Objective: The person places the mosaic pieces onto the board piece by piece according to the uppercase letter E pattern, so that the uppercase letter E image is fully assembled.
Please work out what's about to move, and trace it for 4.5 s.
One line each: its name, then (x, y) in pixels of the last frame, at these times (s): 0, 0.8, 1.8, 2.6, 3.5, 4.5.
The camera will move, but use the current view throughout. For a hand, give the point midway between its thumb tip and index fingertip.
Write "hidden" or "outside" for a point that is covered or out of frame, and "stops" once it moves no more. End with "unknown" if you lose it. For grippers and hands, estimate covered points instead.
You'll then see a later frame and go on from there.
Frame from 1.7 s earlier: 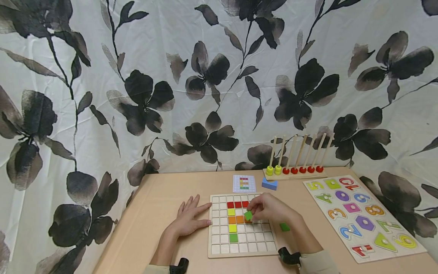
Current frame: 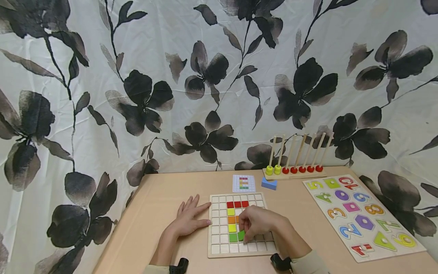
green square mosaic tile: (284, 227) (284, 227) (284, 227) (284, 227) (282, 225) (277, 215)
right hand: (242, 239) (242, 240) (255, 210) (280, 223) (281, 229) (272, 210)

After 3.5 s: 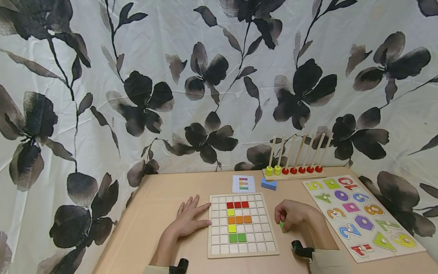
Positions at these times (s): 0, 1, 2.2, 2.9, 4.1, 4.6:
green square mosaic tile: (282, 225) (276, 215) (254, 216) (250, 234) (250, 236) hidden
right hand: (280, 229) (272, 210) (254, 218) (249, 236) (250, 240) unknown

